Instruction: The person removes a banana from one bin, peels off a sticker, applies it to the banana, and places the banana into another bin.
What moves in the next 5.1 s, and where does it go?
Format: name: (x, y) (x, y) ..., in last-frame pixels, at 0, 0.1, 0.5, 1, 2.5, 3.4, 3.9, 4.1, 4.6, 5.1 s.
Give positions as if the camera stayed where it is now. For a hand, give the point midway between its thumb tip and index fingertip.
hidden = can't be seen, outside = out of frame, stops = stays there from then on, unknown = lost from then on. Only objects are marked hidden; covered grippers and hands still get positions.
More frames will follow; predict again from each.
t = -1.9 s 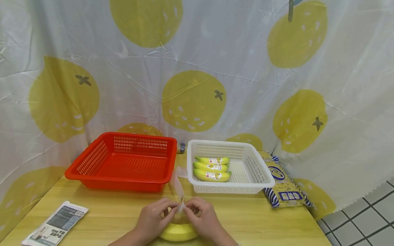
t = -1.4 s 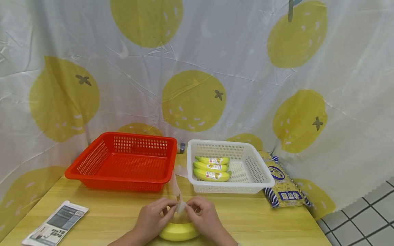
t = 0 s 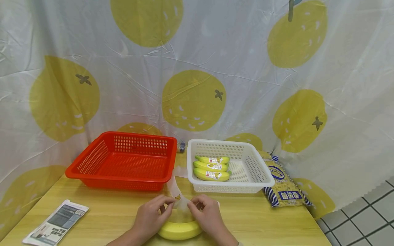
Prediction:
yellow banana: (180, 231) (180, 231) (180, 231) (180, 231) (180, 231) (180, 231) (181, 230) (181, 230) (178, 221) (178, 220)
small fruit label sticker: (177, 199) (177, 199) (177, 199) (177, 200) (187, 211) (182, 230) (182, 229) (181, 229) (180, 220) (178, 219)
translucent sticker backing strip: (174, 187) (174, 187) (174, 188) (176, 190) (189, 198) stops
left hand: (169, 206) (169, 206) (168, 206) (168, 205) (173, 217) (174, 225) (175, 228) (176, 228) (173, 222) (171, 222)
right hand: (184, 206) (185, 205) (186, 205) (191, 202) (185, 209) (182, 225) (180, 229) (179, 228) (179, 221) (179, 223)

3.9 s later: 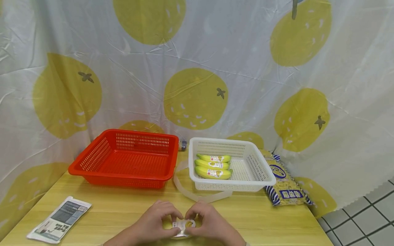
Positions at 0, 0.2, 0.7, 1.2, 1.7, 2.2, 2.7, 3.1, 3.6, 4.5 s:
yellow banana: (182, 228) (182, 227) (180, 219) (180, 217) (179, 217) (179, 217) (179, 216) (179, 216) (180, 217) (205, 228)
small fruit label sticker: (183, 226) (183, 226) (181, 217) (180, 216) (179, 215) (179, 215) (179, 216) (179, 215) (182, 215) (211, 229)
left hand: (177, 226) (177, 225) (175, 219) (173, 219) (174, 219) (175, 220) (176, 218) (175, 218) (172, 217) (190, 180)
right hand: (181, 227) (181, 226) (180, 219) (181, 221) (179, 220) (180, 219) (179, 218) (179, 216) (182, 219) (210, 231)

